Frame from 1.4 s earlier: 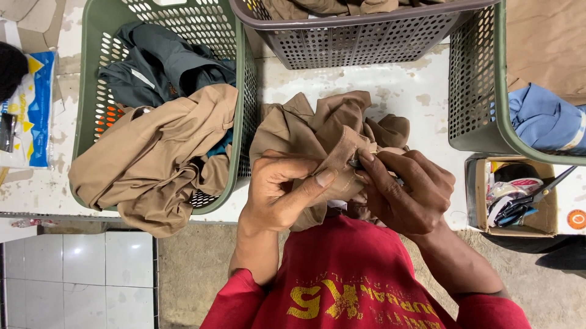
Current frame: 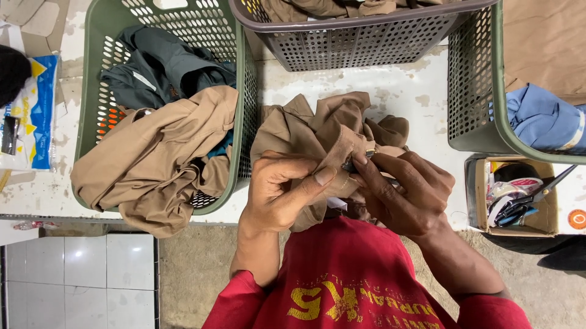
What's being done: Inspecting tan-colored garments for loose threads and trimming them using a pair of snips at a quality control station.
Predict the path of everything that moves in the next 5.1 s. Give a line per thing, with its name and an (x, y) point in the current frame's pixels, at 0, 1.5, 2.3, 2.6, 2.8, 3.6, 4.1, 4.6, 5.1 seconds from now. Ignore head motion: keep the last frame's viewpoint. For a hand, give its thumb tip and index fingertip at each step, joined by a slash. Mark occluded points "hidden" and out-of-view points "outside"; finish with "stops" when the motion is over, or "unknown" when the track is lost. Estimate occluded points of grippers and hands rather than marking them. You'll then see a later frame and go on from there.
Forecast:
tan trousers with zipper: (325, 142) (334, 140) (333, 139) (334, 141) (335, 154) (322, 158) (309, 147) (314, 148) (350, 169)
black-bladed thread snips: (364, 167) (378, 159) (377, 151) (391, 145) (390, 145) (415, 134) (366, 138) (411, 134) (380, 66)
left hand: (329, 169)/(299, 201) (336, 160)/(340, 162) (338, 159)/(336, 171) (327, 155)/(332, 160) (324, 152)/(330, 152) (261, 104)/(289, 106) (300, 73)/(274, 115) (265, 19)/(246, 61) (337, 142)/(343, 78)
right hand: (359, 174)/(352, 157) (375, 158)/(367, 140) (376, 155)/(372, 139) (400, 152)/(383, 126) (351, 161)/(348, 125) (364, 149)/(380, 145) (322, 151)/(364, 106) (390, 147)/(372, 133) (373, 103)/(362, 108)

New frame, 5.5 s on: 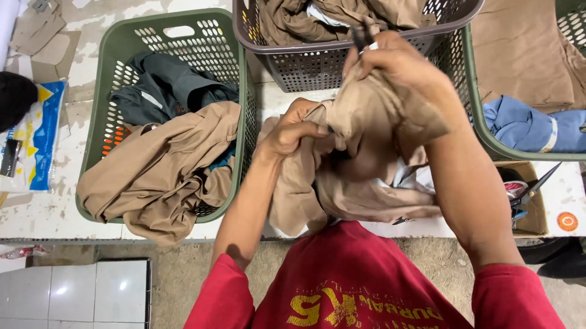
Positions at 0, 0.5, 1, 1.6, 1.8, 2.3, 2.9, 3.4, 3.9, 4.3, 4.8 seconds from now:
tan trousers with zipper: (353, 151) (339, 159) (342, 149) (337, 150) (337, 147) (338, 152) (352, 155) (357, 152) (352, 150) stops
black-bladed thread snips: (365, 41) (392, 127) (384, 163) (382, 166) (377, 177) (372, 167) (386, 142) (384, 142) (378, 143) (380, 145) (389, 138)
left hand: (326, 132)/(333, 132) (318, 145)/(323, 140) (334, 149)/(337, 147) (337, 149)/(330, 162) (346, 138)/(332, 155) (348, 132)/(321, 152) (347, 136)/(347, 128) (330, 130)/(321, 150) (335, 135)/(319, 155) (332, 136)/(320, 152) (336, 139)/(325, 156)
right hand: (359, 71)/(347, 74) (365, 123)/(368, 122) (349, 158)/(361, 147) (352, 156)/(357, 150) (358, 155)/(361, 150) (357, 147)/(355, 147) (364, 138)/(360, 141) (362, 138)/(359, 140) (351, 140)/(351, 136) (349, 141)/(348, 138) (356, 133)/(357, 138)

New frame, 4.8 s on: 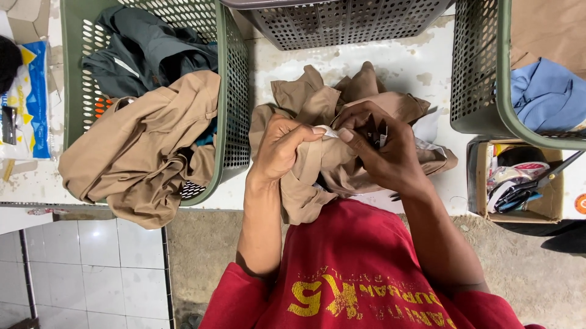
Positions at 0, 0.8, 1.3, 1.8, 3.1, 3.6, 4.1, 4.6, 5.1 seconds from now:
black-bladed thread snips: (378, 135) (372, 148) (376, 128) (370, 156) (360, 150) stops
left hand: (318, 130)/(305, 152) (322, 128)/(304, 152) (334, 146)/(329, 149) (319, 137)/(321, 149) (332, 137)/(305, 161) (326, 137)/(305, 158) stops
right hand: (340, 128)/(340, 133) (334, 133)/(338, 134) (339, 128)/(344, 132) (352, 155)/(349, 143) (355, 148)/(349, 143) stops

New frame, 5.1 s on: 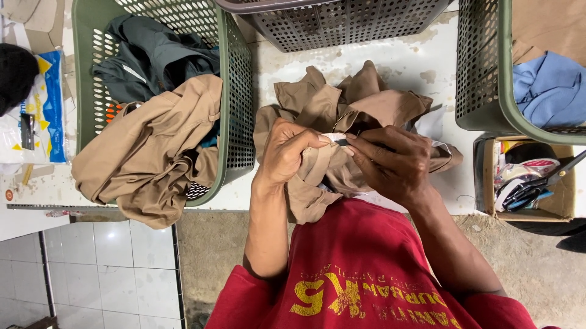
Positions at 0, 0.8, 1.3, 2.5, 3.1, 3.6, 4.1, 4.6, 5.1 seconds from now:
black-bladed thread snips: (355, 146) (360, 149) (359, 147) (358, 147) (365, 151) (373, 153) (376, 152) (375, 145) (380, 159)
left hand: (322, 136)/(304, 159) (333, 131)/(309, 157) (327, 134)/(305, 157) (331, 133)/(307, 161) (329, 135)/(305, 158) (338, 136)/(309, 158) (341, 144)/(315, 169) (334, 146)/(315, 173) (329, 137)/(305, 164)
right hand: (351, 144)/(346, 141) (358, 149)/(354, 146) (355, 145)/(353, 140) (351, 143)/(349, 142) (351, 148)/(354, 138) (347, 147)/(352, 140) (341, 143)/(349, 143) (342, 154)/(346, 155) (366, 160)/(359, 145)

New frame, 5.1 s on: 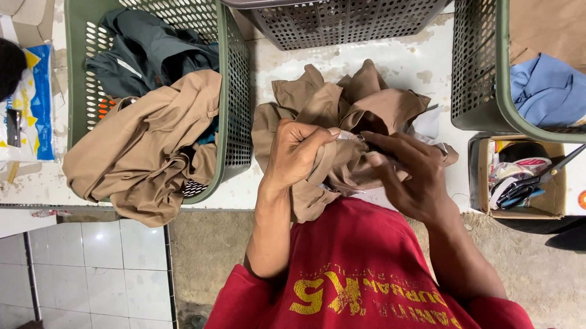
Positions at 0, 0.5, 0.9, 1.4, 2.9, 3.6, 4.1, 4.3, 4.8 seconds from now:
black-bladed thread snips: (385, 154) (373, 154) (373, 152) (372, 152) (382, 156) (385, 149) (384, 141) (384, 142) (379, 152)
left hand: (334, 132)/(310, 158) (337, 130)/(308, 159) (339, 130)/(307, 160) (341, 131)/(312, 164) (339, 133)/(310, 162) (333, 130)/(323, 158) (343, 143)/(344, 134) (345, 142)/(344, 136) (338, 132)/(337, 150)
right hand: (371, 155)/(363, 140) (359, 149)/(363, 150) (357, 146)/(361, 149) (359, 148)/(361, 150) (345, 155)/(360, 134) (361, 130)/(361, 137) (354, 130)/(356, 136) (383, 145)/(371, 121) (366, 149)/(362, 140)

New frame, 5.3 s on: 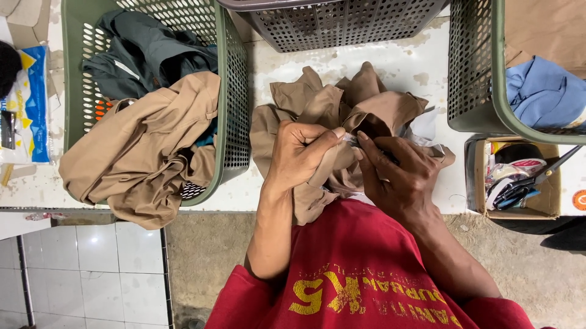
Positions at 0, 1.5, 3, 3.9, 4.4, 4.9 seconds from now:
tan trousers with zipper: (342, 144) (341, 143) (330, 144) (306, 150) (310, 150) (312, 148)
black-bladed thread snips: (375, 154) (379, 150) (361, 133) (406, 128) (374, 174) (362, 161)
left hand: (337, 135)/(338, 152) (332, 130)/(330, 150) (308, 112)/(308, 125) (331, 163)/(323, 149) (337, 166)/(331, 163) (342, 164)/(336, 161)
right hand: (364, 148)/(359, 142) (365, 148)/(364, 131) (339, 127)/(343, 115) (359, 140)/(361, 139) (369, 177)/(372, 148) (366, 162)/(362, 151)

